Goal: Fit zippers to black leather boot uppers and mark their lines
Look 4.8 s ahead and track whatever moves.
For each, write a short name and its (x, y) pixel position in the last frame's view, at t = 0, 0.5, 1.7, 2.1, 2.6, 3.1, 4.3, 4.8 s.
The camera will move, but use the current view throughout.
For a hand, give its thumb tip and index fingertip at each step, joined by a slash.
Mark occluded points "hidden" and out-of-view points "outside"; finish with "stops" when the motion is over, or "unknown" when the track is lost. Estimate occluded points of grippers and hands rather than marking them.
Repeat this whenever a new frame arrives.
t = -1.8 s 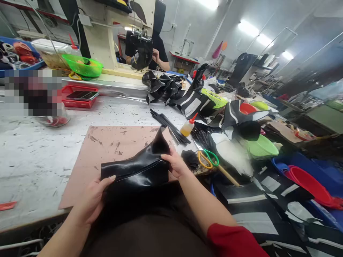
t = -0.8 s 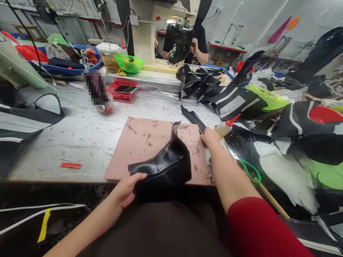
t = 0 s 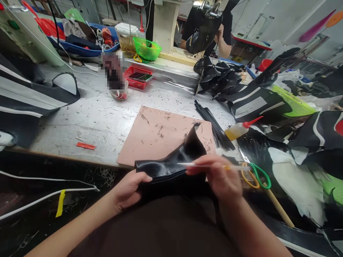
white marking pen: (214, 166) (194, 181) (196, 188) (196, 190) (196, 191) (195, 189) (201, 186) (203, 186)
left hand: (152, 180)/(155, 173) (153, 186)/(156, 178) (154, 188)/(159, 179) (154, 188)/(161, 177) (156, 188)/(159, 180) (155, 188)/(159, 180) (153, 188)/(152, 184) (153, 188)/(150, 185)
right hand: (212, 162)/(202, 167) (180, 179)/(178, 185) (176, 185)/(179, 195) (178, 188)/(181, 199) (176, 187)/(179, 197) (176, 185)/(179, 195) (184, 181)/(182, 189) (185, 181)/(183, 189)

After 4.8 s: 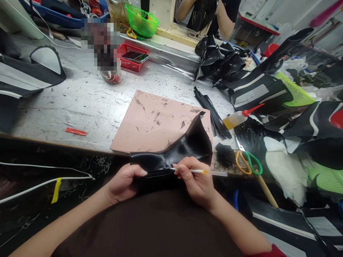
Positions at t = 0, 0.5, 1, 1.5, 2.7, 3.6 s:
white marking pen: (198, 171) (196, 174) (198, 175) (197, 175) (202, 179) (193, 179)
right hand: (180, 167)/(177, 174) (178, 169)/(177, 179) (179, 172)/(179, 182) (178, 172)/(178, 181) (180, 174)/(177, 182) (174, 175)/(174, 185)

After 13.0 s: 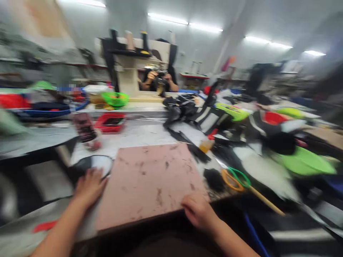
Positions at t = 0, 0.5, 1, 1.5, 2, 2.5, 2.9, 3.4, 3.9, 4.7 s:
black zipper: hidden hidden hidden hidden (293, 144) (206, 180) (152, 209) (163, 199) (165, 199) (170, 197)
right hand: (189, 204)/(183, 206) (231, 157)/(227, 157) (221, 145)/(222, 144) (223, 145)/(225, 147) (297, 132)/(292, 133) (221, 181)/(217, 180) (171, 207)/(161, 211) (170, 200)/(168, 201) (171, 208)/(162, 201) (170, 207)/(162, 201)

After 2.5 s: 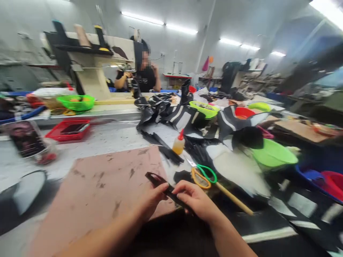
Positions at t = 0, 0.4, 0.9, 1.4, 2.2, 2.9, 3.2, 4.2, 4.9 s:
black zipper: (169, 191) (103, 239) (122, 222) (125, 221) (131, 217) (126, 223) (121, 228) (117, 223) (117, 223)
black boot upper with white reinforcement strips: (16, 203) (16, 203) (16, 203) (16, 203) (16, 203) (16, 203) outside hidden outside
left hand: (170, 183)/(167, 183) (82, 241)/(84, 250) (89, 230)/(95, 227) (77, 239)/(85, 239) (93, 230)/(91, 239) (42, 244)/(40, 256) outside unknown
right hand: (176, 195)/(174, 193) (119, 235)/(106, 243) (123, 225)/(122, 225) (124, 235)/(116, 226) (123, 234)/(113, 228) (122, 240)/(111, 231) (122, 243)/(106, 234) outside (125, 239)/(125, 232)

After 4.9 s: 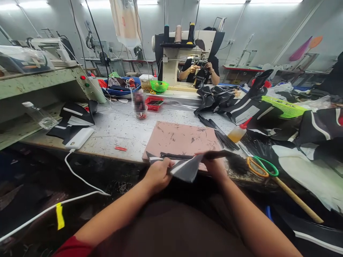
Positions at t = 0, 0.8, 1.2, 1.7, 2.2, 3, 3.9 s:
black boot upper with white reinforcement strips: (188, 167) (187, 186) (188, 171) (173, 173) (184, 165) (194, 161) (196, 163)
left hand: (167, 174)/(174, 170) (171, 196)/(176, 198) (173, 178)/(175, 184) (162, 171)/(168, 167) (163, 170)/(173, 165) (171, 167)/(180, 162) (201, 163)/(207, 164)
right hand: (196, 157)/(193, 156) (206, 199)/(201, 207) (204, 172)/(209, 158) (174, 172)/(179, 180) (172, 168)/(178, 167) (250, 166)/(247, 169) (257, 169)/(258, 173)

